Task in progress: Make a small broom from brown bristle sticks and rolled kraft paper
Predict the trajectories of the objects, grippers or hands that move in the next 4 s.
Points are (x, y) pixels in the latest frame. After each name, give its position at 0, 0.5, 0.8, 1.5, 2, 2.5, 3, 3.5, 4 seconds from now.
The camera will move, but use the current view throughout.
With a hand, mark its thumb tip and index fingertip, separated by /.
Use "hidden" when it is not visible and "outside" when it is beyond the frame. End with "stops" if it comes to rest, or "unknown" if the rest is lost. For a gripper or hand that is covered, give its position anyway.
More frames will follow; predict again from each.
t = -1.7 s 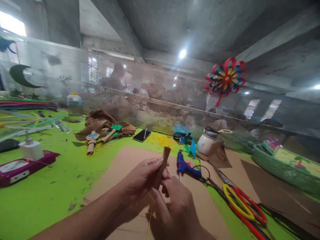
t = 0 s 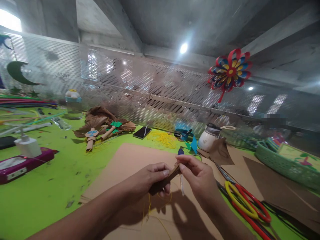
folded brown kraft paper strip: (166, 180) (169, 178) (170, 175) (167, 170) (153, 170) (154, 165) (152, 170) (157, 172) (157, 175)
blue hot glue gun: (181, 153) (181, 153) (181, 153) (181, 153) (180, 161) (188, 148) (194, 147) (198, 164) (195, 164)
yellow string: (149, 208) (148, 213) (149, 211) (147, 209) (146, 202) (145, 197) (144, 193) (151, 196) (152, 197)
left hand: (174, 170)/(172, 180) (175, 175)/(170, 189) (174, 173)/(174, 187) (167, 174)/(170, 179) (158, 157)/(163, 163) (159, 151)/(165, 156) (157, 159)/(161, 164) (163, 161)/(168, 168) (164, 163)/(168, 171)
right hand: (179, 166)/(176, 160) (175, 167)/(174, 164) (175, 167)/(173, 163) (180, 159)/(177, 157) (188, 168)/(184, 165) (190, 154)/(188, 148) (197, 148)/(189, 158) (200, 171)/(195, 175) (195, 170)/(190, 176)

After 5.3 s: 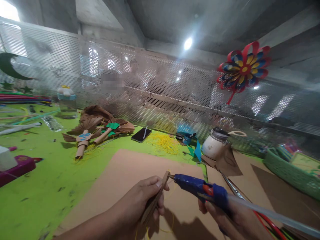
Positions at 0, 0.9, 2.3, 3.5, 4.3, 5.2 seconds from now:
folded brown kraft paper strip: (155, 199) (156, 197) (158, 189) (173, 207) (173, 205) (172, 202)
blue hot glue gun: (203, 191) hidden (186, 185) (184, 179) stops
yellow string: (147, 232) (148, 231) outside hidden hidden hidden
left hand: (164, 180)/(168, 191) (165, 180)/(168, 190) (168, 179)/(161, 194) (180, 203)/(170, 215) (180, 205)/(169, 215) (177, 202)/(169, 213)

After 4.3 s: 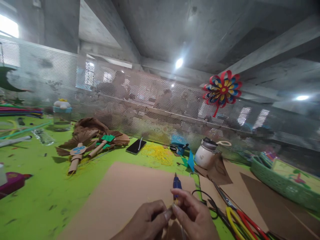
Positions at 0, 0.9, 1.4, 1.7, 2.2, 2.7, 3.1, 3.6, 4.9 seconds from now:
folded brown kraft paper strip: (169, 213) (168, 211) (167, 216) (170, 216) (175, 209) (160, 182) (153, 174) (109, 128) (169, 193)
yellow string: hidden hidden hidden outside outside outside outside (140, 150) (160, 232)
left hand: (175, 213)/(166, 226) (173, 211)/(165, 224) (175, 213)/(169, 222) (175, 224)/(171, 229) (176, 225)/(170, 226) (164, 191)/(163, 185) (161, 182)/(157, 174) (123, 133)/(120, 132) (171, 214)/(173, 208)
right hand: (172, 205)/(170, 193) (171, 204)/(168, 192) (170, 208)/(170, 193) (177, 205)/(177, 190) (184, 199)/(182, 185) (182, 200)/(182, 214) (162, 209)/(157, 196) (185, 194)/(181, 206) (167, 194)/(163, 196)

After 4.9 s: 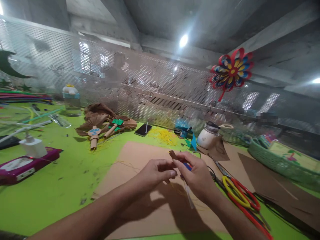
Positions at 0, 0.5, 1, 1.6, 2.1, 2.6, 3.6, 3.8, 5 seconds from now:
folded brown kraft paper strip: (176, 160) (179, 170) (180, 173) (174, 178) (173, 180) (185, 174) (188, 178) (186, 178) (209, 170)
yellow string: (170, 184) (168, 163) (168, 164) (165, 165) (164, 165) (142, 154) (176, 172) (172, 173) (163, 180)
left hand: (178, 173)/(180, 170) (169, 157)/(170, 163) (170, 158)/(167, 164) (166, 152)/(160, 158) (163, 150)/(158, 154) (138, 135)/(135, 139) (177, 173)/(179, 177) (175, 171)/(172, 178) (156, 140)/(158, 140)
right hand: (175, 161)/(171, 162) (180, 174)/(175, 172) (176, 175)/(171, 172) (174, 179)/(171, 185) (176, 186)/(173, 191) (186, 179)/(180, 177) (188, 179)/(181, 178) (186, 180)/(179, 179) (203, 171)/(196, 166)

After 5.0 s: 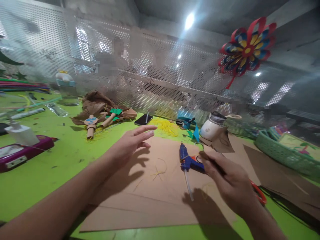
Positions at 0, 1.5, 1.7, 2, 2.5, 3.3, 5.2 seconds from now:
folded brown kraft paper strip: (213, 163) (269, 99) (275, 101) (276, 98) (265, 104) (291, 95) (294, 90)
yellow string: (160, 172) (226, 115) (230, 116) (231, 116) (226, 123) (236, 120) (242, 122)
left hand: (153, 129)/(155, 129) (172, 170)/(169, 177) (169, 163)/(169, 172) (168, 173)/(170, 182) (173, 164)/(171, 173) (168, 161)/(169, 165) (151, 155)/(157, 152)
right hand: (205, 164)/(198, 158) (260, 100)/(254, 102) (263, 102)/(257, 105) (263, 100)/(259, 107) (258, 108)/(256, 112) (280, 100)/(276, 106) (281, 96)/(277, 102)

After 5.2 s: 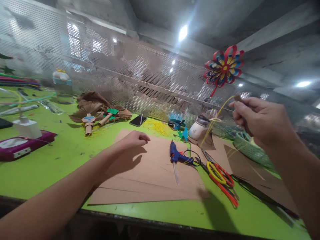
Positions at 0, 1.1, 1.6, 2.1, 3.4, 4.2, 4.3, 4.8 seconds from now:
folded brown kraft paper strip: (238, 102) (247, 104) (247, 105) (242, 118) (205, 158) (186, 160) (187, 160) (190, 157)
yellow string: (213, 122) (216, 120) (216, 122) (210, 119) (157, 143) (135, 146) (136, 156) (146, 159)
left hand: (146, 149)/(151, 146) (188, 161)/(186, 167) (191, 167)/(184, 173) (153, 129)/(145, 136) (115, 125)/(111, 129) (95, 128)/(92, 132) unknown
right hand: (232, 105)/(231, 109) (240, 107)/(237, 110) (241, 108)/(238, 112) (239, 123)/(237, 128) (200, 161)/(195, 164) (182, 166)/(183, 171) (181, 166)/(183, 172) (186, 159)/(184, 163)

